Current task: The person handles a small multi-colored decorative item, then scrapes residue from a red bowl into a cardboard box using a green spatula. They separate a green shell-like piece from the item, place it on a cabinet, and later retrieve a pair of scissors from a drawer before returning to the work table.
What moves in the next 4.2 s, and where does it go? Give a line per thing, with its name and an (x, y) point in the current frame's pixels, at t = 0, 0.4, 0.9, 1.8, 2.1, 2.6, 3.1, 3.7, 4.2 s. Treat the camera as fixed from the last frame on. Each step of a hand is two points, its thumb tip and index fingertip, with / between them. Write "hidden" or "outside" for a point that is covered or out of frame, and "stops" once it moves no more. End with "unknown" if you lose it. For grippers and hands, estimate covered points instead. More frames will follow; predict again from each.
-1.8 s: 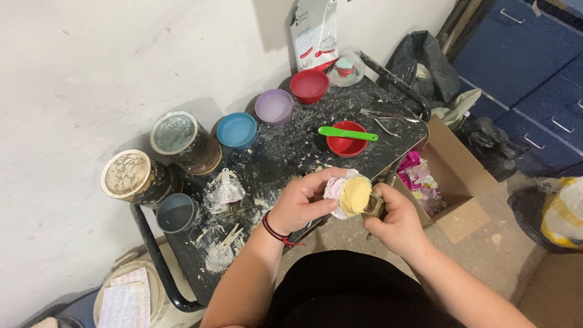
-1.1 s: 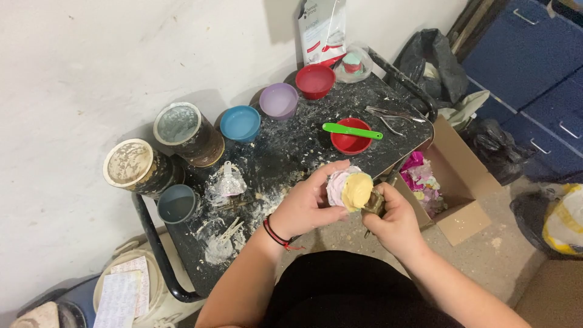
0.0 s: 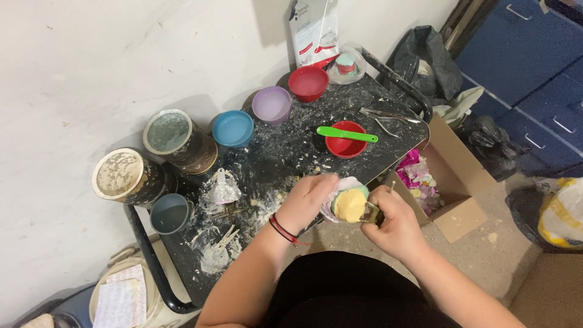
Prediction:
pink-white dental cast: (335, 196) (336, 198) (324, 198) (291, 156) (313, 135) (311, 125) stops
green and yellow dental cast on metal hinge: (352, 204) (349, 209) (430, 189) (412, 211) (409, 216) (393, 204) (369, 197) (524, 249) outside
left hand: (333, 178)/(344, 183) (343, 178)/(342, 196) (317, 173)/(324, 191) (284, 137)/(288, 148) (306, 117)/(309, 131) (325, 143)/(319, 137) (351, 218)/(338, 168) (386, 213)/(380, 205) (582, 230)/(580, 227)
right hand: (368, 221)/(371, 212) (368, 221)/(370, 215) (405, 208)/(407, 189) (398, 221)/(391, 211) (394, 226)/(387, 217) (386, 218)/(384, 216) (360, 217)/(360, 205) (513, 258)/(502, 253) outside

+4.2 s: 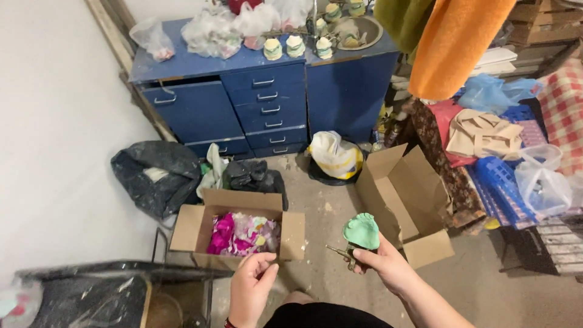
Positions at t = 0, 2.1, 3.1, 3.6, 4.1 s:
green and yellow dental cast on metal hinge: (362, 232) (381, 26) hidden hidden hidden
left hand: (274, 266)/(276, 260) (274, 109)/(270, 116) (236, 177)/(218, 176) outside outside
right hand: (354, 251)/(355, 241) (377, 31)/(391, 34) (245, 208)/(242, 213) outside outside

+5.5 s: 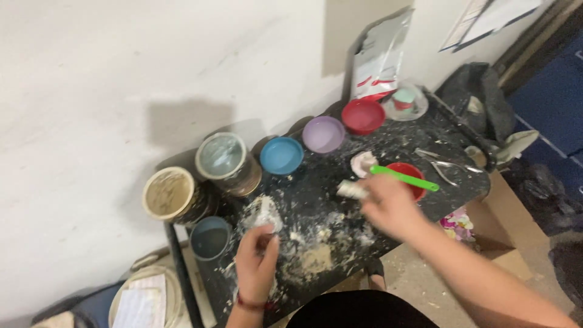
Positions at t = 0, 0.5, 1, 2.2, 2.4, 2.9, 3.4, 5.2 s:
pale clothespin: (352, 190) (409, 64) (380, 21) (377, 43) (375, 52) (375, 50) (370, 47) (370, 47)
silver and red foil pouch: (379, 62) (379, 60) (375, 70) (378, 74) (380, 77) (380, 76) (376, 71) (376, 71)
metal pliers: (436, 164) (436, 164) (436, 164) (436, 164) (436, 164) (436, 164) (436, 164) (422, 154)
left hand: (273, 238)/(272, 229) (362, 70)/(347, 60) (366, 63)/(363, 59) (367, 61)/(365, 59) (368, 62)/(366, 60) (363, 64)/(365, 60) (367, 171)/(359, 170) outside
right hand: (367, 202)/(359, 186) (413, 65)/(408, 60) (387, 26)/(386, 21) (381, 39)/(377, 36) (376, 47)/(379, 51) (390, 51)/(371, 24) (432, 165)/(427, 166) (428, 163)/(424, 157)

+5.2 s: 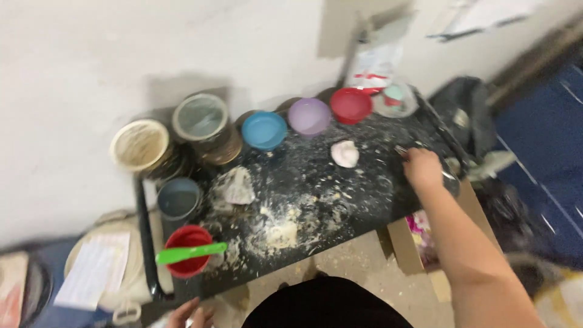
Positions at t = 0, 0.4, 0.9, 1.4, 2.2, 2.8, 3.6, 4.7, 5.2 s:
metal pliers: (404, 153) (362, 194) (284, 270) (318, 244) (541, 226) outside outside outside outside
slim metal knife: (446, 174) (446, 174) (446, 174) (446, 174) (515, 248) outside hidden hidden outside
left hand: (204, 313)/(199, 305) (267, 316)/(261, 312) (292, 260)/(291, 253) (312, 253)/(315, 257) (459, 234)/(461, 230) (579, 244)/(565, 235) (560, 232)/(545, 225) (534, 227)/(526, 230) outside
right hand: (407, 163)/(405, 157) (363, 180)/(358, 175) (301, 272)/(294, 260) (356, 210)/(353, 207) (506, 248)/(502, 255) outside outside outside outside

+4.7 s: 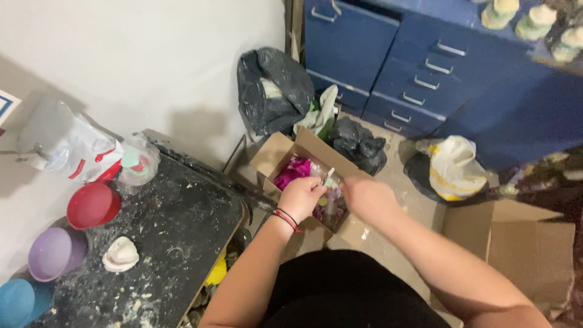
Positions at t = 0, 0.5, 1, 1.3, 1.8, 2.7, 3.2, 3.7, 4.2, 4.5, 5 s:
metal pliers: (326, 178) (328, 184) (316, 169) (321, 177) (320, 179) (320, 173) (319, 176) (320, 177) (326, 179) (314, 181) (253, 225)
slim metal knife: hidden (352, 195) (346, 174) (343, 178) hidden hidden (348, 171) (343, 185) (350, 172) (342, 173) (282, 216)
left hand: (320, 188)/(320, 191) (326, 183)/(325, 186) (325, 183)/(327, 177) (325, 187)/(320, 199) (322, 192)/(318, 198) (322, 188)/(319, 189) (323, 189)/(318, 197) (323, 185)/(320, 196) (332, 191)/(331, 192) (347, 190)/(338, 178) (283, 223)/(288, 229)
right hand: (346, 187)/(352, 191) (342, 209)/(344, 213) (346, 188)/(344, 182) (346, 187)/(348, 178) (346, 195)/(349, 191) (348, 188)/(351, 187) (351, 188)/(353, 186) (351, 188)/(355, 184) (344, 189)/(350, 196) (338, 191)/(340, 195) (281, 231)/(279, 228)

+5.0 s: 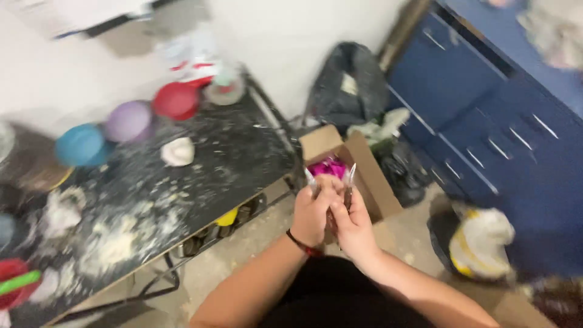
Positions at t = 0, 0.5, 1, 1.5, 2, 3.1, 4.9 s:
metal pliers: (312, 182) outside outside outside hidden hidden hidden
slim metal knife: (350, 183) (198, 276) outside outside outside outside hidden
left hand: (338, 193)/(340, 200) outside outside outside outside outside unknown
right hand: (334, 198)/(334, 195) (193, 287)/(203, 267) outside outside outside outside (105, 289)/(102, 281)

